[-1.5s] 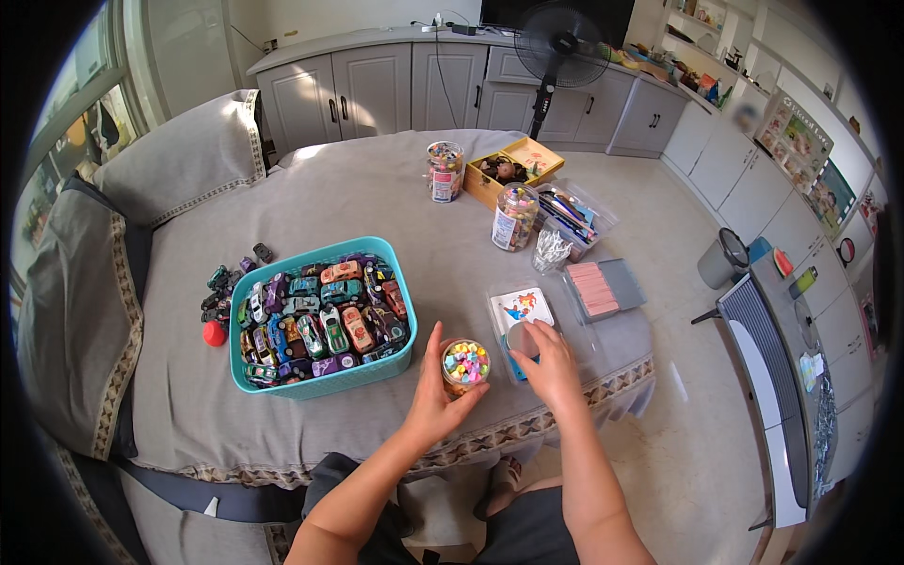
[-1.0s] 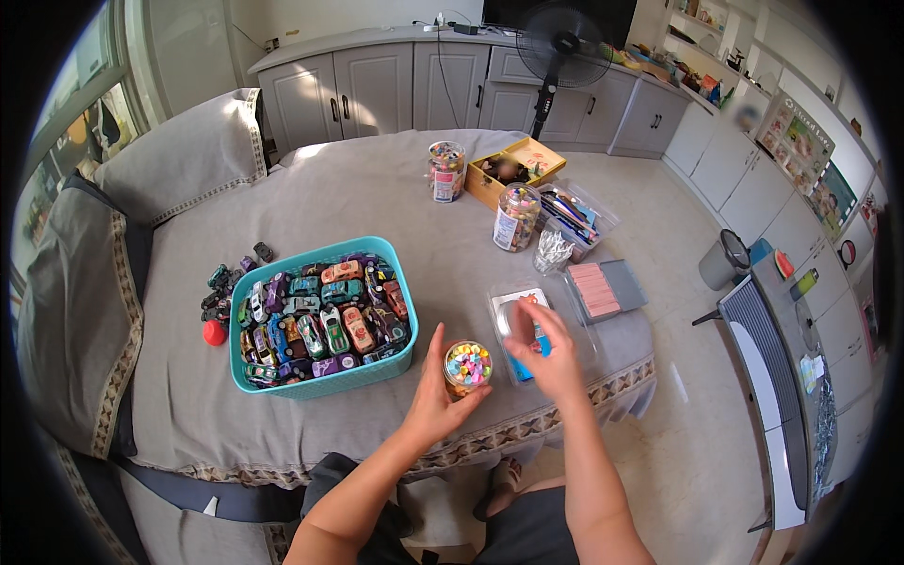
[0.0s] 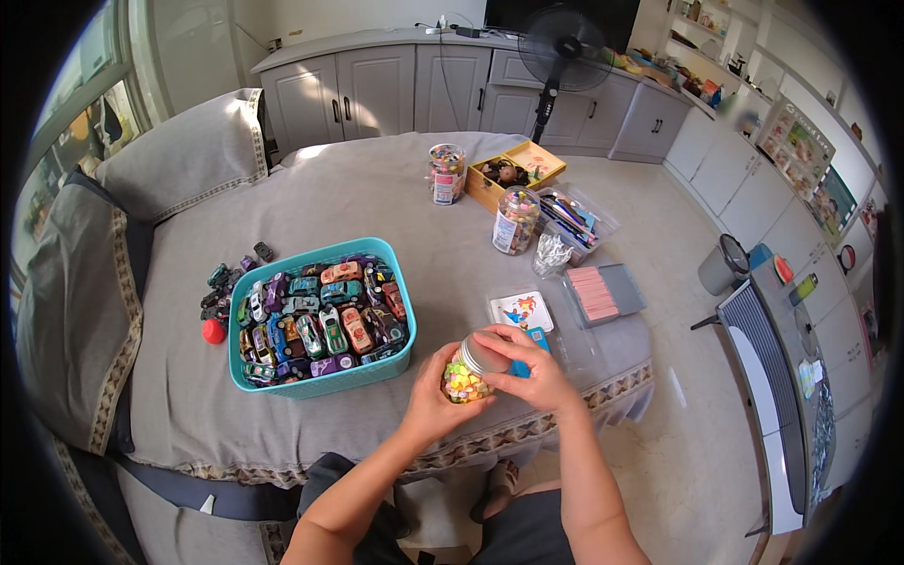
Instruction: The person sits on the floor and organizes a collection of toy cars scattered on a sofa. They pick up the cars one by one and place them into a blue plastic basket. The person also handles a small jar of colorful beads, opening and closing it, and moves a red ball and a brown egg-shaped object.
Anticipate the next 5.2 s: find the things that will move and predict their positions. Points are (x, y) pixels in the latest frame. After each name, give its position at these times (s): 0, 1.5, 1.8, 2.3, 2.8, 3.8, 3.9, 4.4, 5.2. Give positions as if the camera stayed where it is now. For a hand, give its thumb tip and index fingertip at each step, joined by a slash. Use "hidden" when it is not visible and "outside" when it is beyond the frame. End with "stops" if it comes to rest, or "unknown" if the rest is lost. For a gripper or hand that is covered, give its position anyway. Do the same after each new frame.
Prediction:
clear jar of colorful beads: (468, 379) (468, 396) (475, 409) (472, 395) (469, 390) (468, 386) (468, 386) (465, 386) (465, 377)
round silver jar lid: (484, 353) (484, 361) (495, 368) (489, 365) (486, 365) (482, 364) (483, 362) (476, 362) (475, 363)
left hand: (491, 396)/(462, 346) (488, 413)/(475, 366) (490, 421)/(485, 381) (494, 418)/(476, 371) (493, 411)/(465, 361) (488, 412)/(461, 359) (489, 413)/(462, 361) (488, 404)/(456, 355) (488, 404)/(459, 351)
right hand: (483, 384)/(477, 339) (482, 380)/(470, 343) (484, 383)/(477, 354) (485, 363)/(471, 336) (472, 358)/(469, 338) (484, 358)/(470, 329) (488, 358)/(469, 331) (476, 361)/(467, 333) (452, 385)/(474, 336)

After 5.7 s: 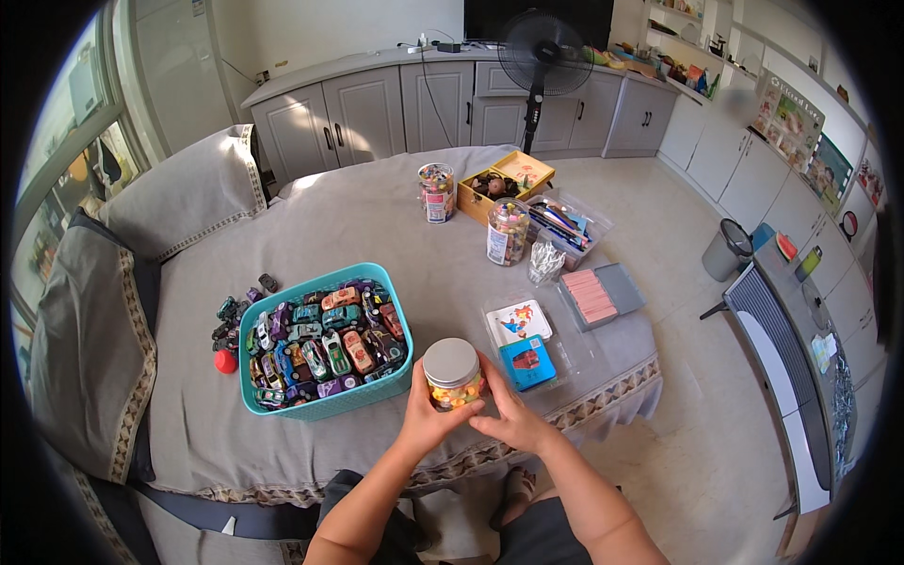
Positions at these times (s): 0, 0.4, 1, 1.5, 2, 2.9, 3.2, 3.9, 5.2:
clear jar of colorful beads: (455, 386) (454, 386) (458, 393) (456, 382) (458, 386) (493, 264) (488, 257) (483, 272) (482, 268)
round silver jar lid: (451, 360) (439, 369) (470, 380) (469, 359) (463, 360) (501, 235) (488, 231) (490, 247) (488, 243)
left hand: (482, 405)/(445, 355) (477, 411)/(405, 344) (472, 411)/(493, 356) (485, 386)/(470, 331) (474, 386)/(450, 327) (248, 391)/(240, 375) (224, 409)/(219, 397) (198, 398)/(195, 387) (239, 366)/(223, 352)
right hand: (462, 423)/(477, 348) (450, 417)/(476, 349) (454, 428)/(477, 352) (455, 426)/(480, 346) (455, 429)/(476, 350) (474, 289)/(527, 224) (471, 272)/(510, 223) (488, 280)/(506, 226) (349, 362)/(358, 325)

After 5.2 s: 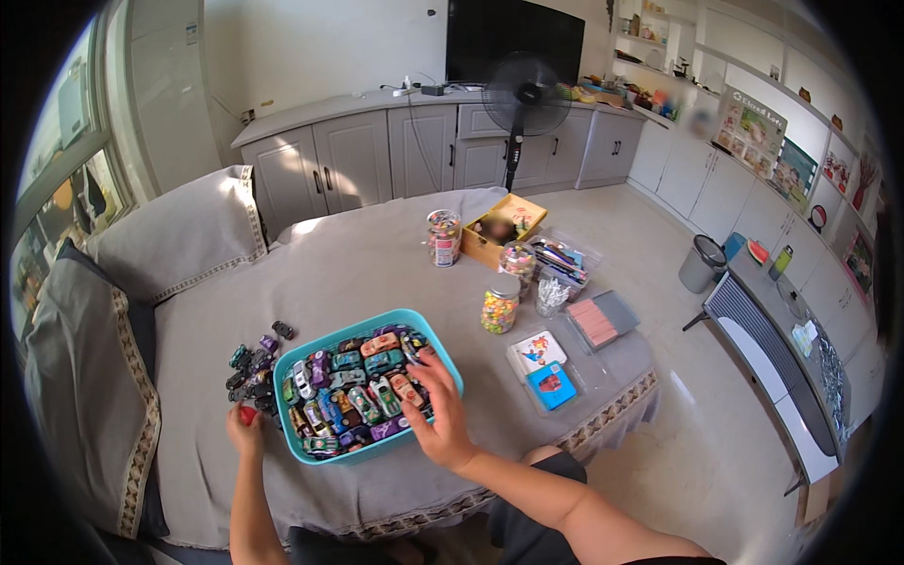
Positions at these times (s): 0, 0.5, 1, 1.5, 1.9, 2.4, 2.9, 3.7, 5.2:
red ball: (247, 415) (369, 418) (426, 400) (579, 377) stops
dark blue toy car: hidden hidden hidden hidden hidden hidden (277, 393) hidden (309, 436)
left hand: (254, 414)/(235, 400) (383, 431)/(359, 396) (421, 428)/(391, 385) (287, 408)/(277, 390) (254, 422)/(245, 413) (307, 409)/(279, 388) (285, 398)/(270, 389) (270, 397)/(255, 382) (293, 389)/(296, 389)
right hand: (405, 402)/(412, 367) (390, 446)/(387, 406) (428, 422)/(435, 382) (590, 379)/(583, 342) (469, 371)/(459, 342) (407, 386)/(390, 373) (407, 396)/(387, 388) (403, 399)/(384, 392) (459, 321)/(457, 312)

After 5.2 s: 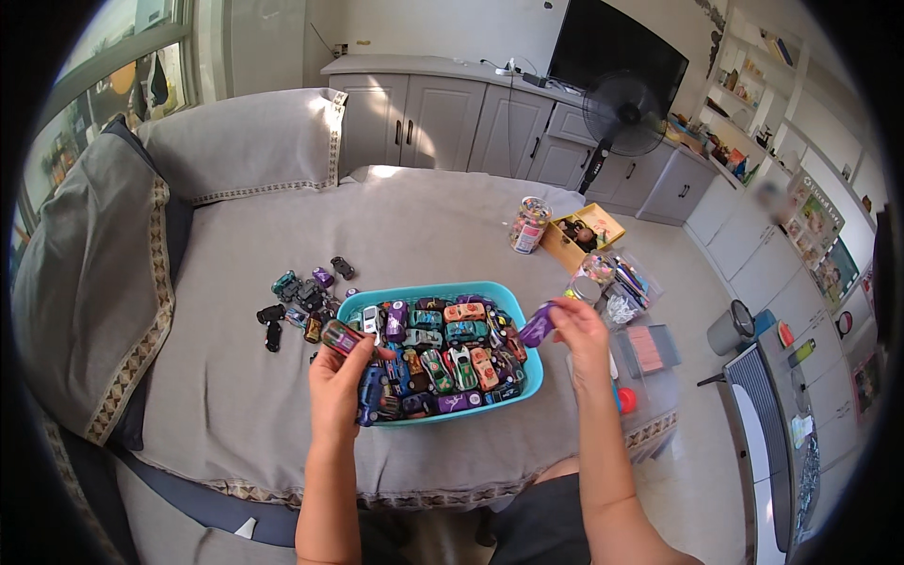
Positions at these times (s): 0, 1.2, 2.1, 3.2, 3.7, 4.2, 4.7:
purple toy car: (538, 325) (496, 349) (499, 362) (494, 353) (497, 365) (488, 365) (489, 363)
dark red and green toy car: (342, 338) (352, 338) (410, 363) hidden hidden hidden hidden
left hand: (367, 337)/(369, 338) (374, 338)/(375, 338) (425, 371)/(417, 359) (465, 399)/(476, 385) (458, 401)/(470, 384) (461, 402)/(470, 387) (454, 398)/(464, 377)
right hand: (555, 312)/(552, 302) (493, 382)/(484, 351) (490, 385)/(477, 343) (507, 369)/(500, 347) (500, 384)/(499, 365) (494, 385)/(492, 365) (526, 371)/(524, 352)

